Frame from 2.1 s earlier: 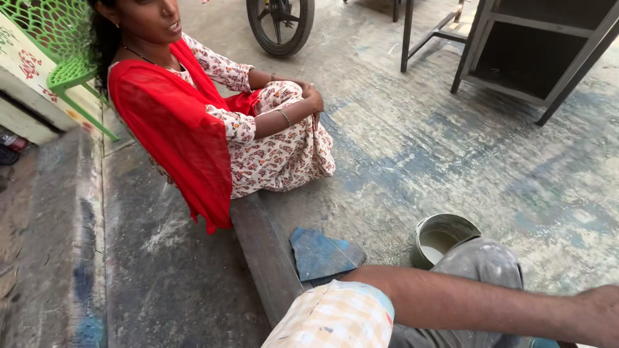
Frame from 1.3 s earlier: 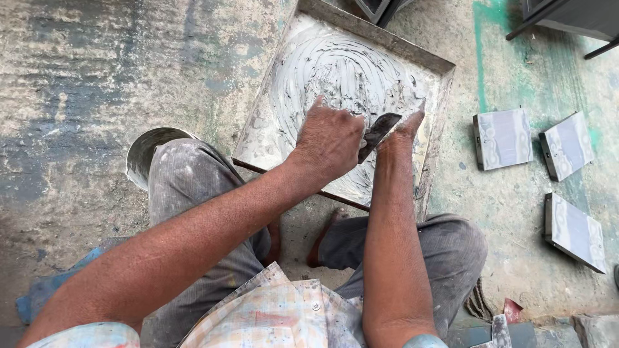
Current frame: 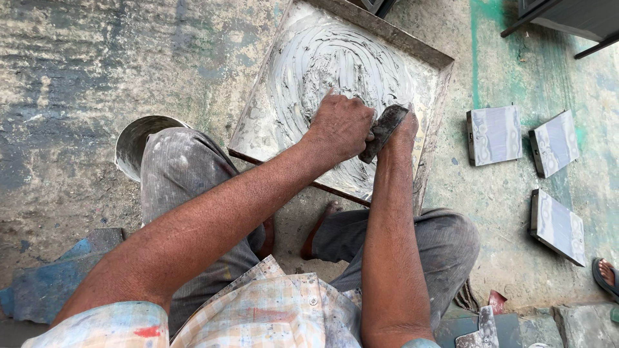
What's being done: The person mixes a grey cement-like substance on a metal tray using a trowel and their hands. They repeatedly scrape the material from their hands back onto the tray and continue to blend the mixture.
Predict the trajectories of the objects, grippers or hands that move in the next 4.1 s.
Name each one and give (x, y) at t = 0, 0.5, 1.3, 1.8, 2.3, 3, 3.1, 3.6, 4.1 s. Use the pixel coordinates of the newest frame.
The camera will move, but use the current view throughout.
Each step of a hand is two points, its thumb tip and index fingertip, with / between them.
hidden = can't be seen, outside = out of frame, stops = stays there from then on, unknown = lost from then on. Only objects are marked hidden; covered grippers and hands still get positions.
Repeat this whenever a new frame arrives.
metal putty scraper: (381, 131) (380, 126) (375, 126) (384, 130) (389, 122) (385, 108) (380, 111) (367, 119) (372, 68)
left hand: (367, 140)/(357, 126) (369, 137)/(360, 122) (366, 141)/(348, 125) (371, 141)/(360, 127) (370, 128)/(370, 115) (369, 114)/(367, 101) (369, 115)/(362, 104) (361, 123)/(355, 111) (365, 75)/(352, 71)
right hand: (410, 107)/(394, 106) (401, 104)/(387, 108) (433, 102)/(401, 88) (438, 106)/(396, 95) (437, 107)/(402, 107) (455, 129)/(405, 110) (450, 128)/(417, 113) (410, 112)/(393, 106) (405, 120)/(395, 108)

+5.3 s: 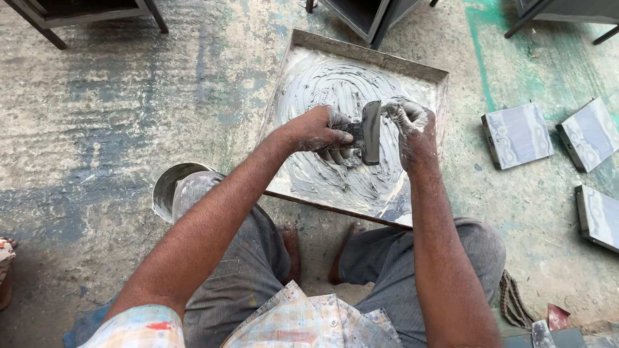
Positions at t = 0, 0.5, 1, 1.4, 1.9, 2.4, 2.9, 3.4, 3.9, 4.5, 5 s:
metal putty scraper: (364, 131) (362, 121) (311, 94) (360, 162) (385, 173) (379, 167) (364, 165) (357, 152) (352, 150) (343, 133) (352, 130)
left hand: (351, 137)/(351, 142) (348, 121)/(348, 128) (310, 108)/(308, 91) (358, 171)/(362, 161) (378, 167)/(394, 167) (374, 159)/(388, 163) (360, 162)/(372, 164) (353, 144)/(364, 148) (347, 143)/(362, 145) (330, 141)/(334, 123) (342, 154)/(339, 129)
right hand: (391, 104)/(384, 108) (370, 135)/(373, 134) (467, 99)/(423, 103) (506, 103)/(445, 39) (464, 116)/(428, 53) (463, 126)/(419, 63) (392, 169)/(396, 140) (378, 159)/(382, 152) (416, 167)/(389, 142) (411, 174)/(400, 119) (414, 165)/(404, 108)

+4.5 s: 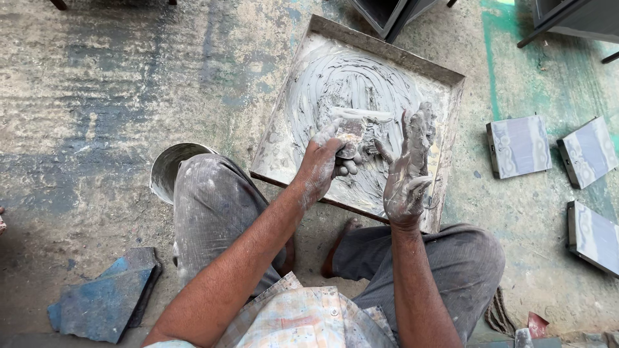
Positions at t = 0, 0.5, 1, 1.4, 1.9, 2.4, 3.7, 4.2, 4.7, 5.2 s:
metal putty scraper: (353, 130) (364, 128) (371, 125) (370, 129) (364, 117) (373, 126) (351, 106) (370, 111) (384, 118) (378, 137)
left hand: (340, 137)/(344, 118) (351, 152)/(350, 125) (362, 167)/(352, 147) (363, 164)/(362, 158) (356, 145)/(351, 112) (371, 156)/(362, 149) (336, 118)/(335, 97) (361, 150)/(349, 144) (373, 160)/(369, 154) (375, 152)/(372, 136)
right hand: (424, 181)/(417, 123) (429, 172)/(422, 111) (445, 161)/(434, 102) (437, 151)/(412, 112) (443, 161)/(429, 104) (441, 155)/(444, 98) (421, 170)/(403, 138) (428, 169)/(406, 138) (449, 156)/(413, 133) (390, 165)/(408, 140)

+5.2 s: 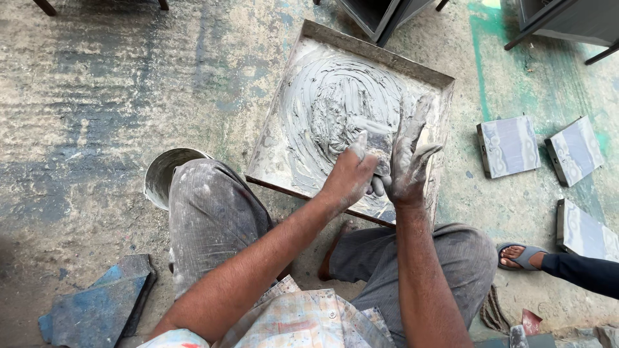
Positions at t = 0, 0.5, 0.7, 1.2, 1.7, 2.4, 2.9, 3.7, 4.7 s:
metal putty scraper: (375, 141) (370, 132) (362, 109) (389, 116) (403, 123) (401, 147) (392, 150) (404, 127) (407, 134)
left hand: (372, 156)/(369, 140) (360, 128)/(373, 131) (349, 118)/(357, 111) (373, 153)/(369, 147) (385, 162)/(379, 156) (392, 164)/(395, 151) (383, 147)/(391, 151) (387, 160)/(387, 126) (391, 174)/(386, 174)
right hand: (387, 169)/(404, 144) (411, 173)/(387, 137) (430, 181)/(415, 128) (473, 179)/(446, 125) (488, 161)/(449, 117) (462, 150)/(423, 122) (431, 177)/(396, 161) (475, 182)/(418, 144) (471, 167)/(420, 141)

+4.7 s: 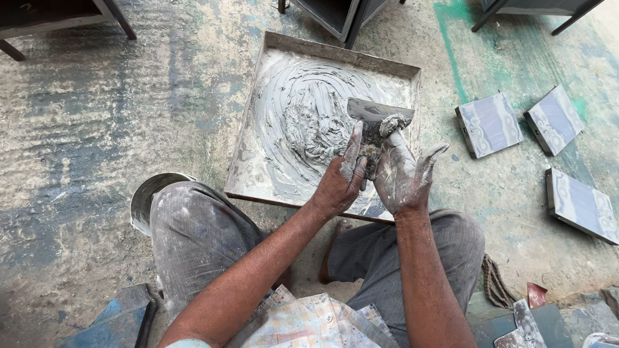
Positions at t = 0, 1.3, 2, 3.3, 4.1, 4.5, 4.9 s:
metal putty scraper: (375, 126) (341, 154) (342, 122) (321, 146) (308, 95) (322, 93) (333, 100)
left hand: (367, 167)/(363, 168) (343, 166)/(329, 144) (334, 135)/(343, 120) (314, 147)/(328, 143) (333, 127)/(325, 122) (340, 125)/(327, 121) (346, 130)/(328, 121)
right hand: (441, 147)/(390, 130) (424, 135)/(432, 97) (377, 145)/(374, 143) (323, 166)/(337, 115) (343, 146)/(415, 107) (344, 146)/(416, 114) (347, 146)/(409, 117)

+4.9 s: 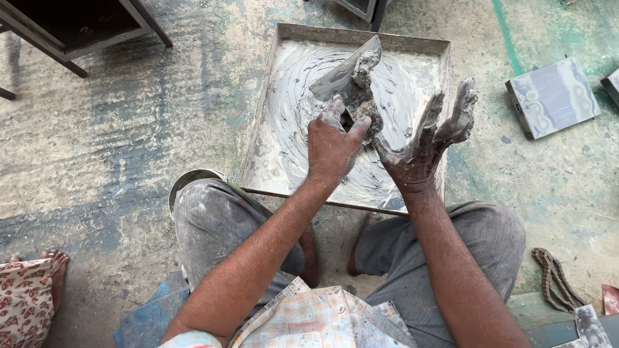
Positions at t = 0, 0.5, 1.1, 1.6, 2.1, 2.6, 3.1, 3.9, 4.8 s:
metal putty scraper: (353, 89) (354, 88) (330, 83) (353, 92) (350, 80) (330, 89) (342, 88) (349, 109) (338, 141)
left hand: (368, 120)/(350, 112) (371, 121)/(353, 117) (351, 106)/(347, 104) (375, 122)/(365, 121) (370, 111)/(366, 109) (359, 117)/(358, 117) (359, 120)/(352, 123) (365, 135)/(365, 127) (361, 153)/(359, 142)
right hand: (372, 136)/(438, 99) (373, 126)/(440, 91) (373, 129)/(442, 94) (378, 129)/(451, 96) (379, 129)/(449, 92) (380, 132)/(443, 93) (368, 125)/(424, 86) (385, 125)/(418, 96) (385, 120)/(399, 100)

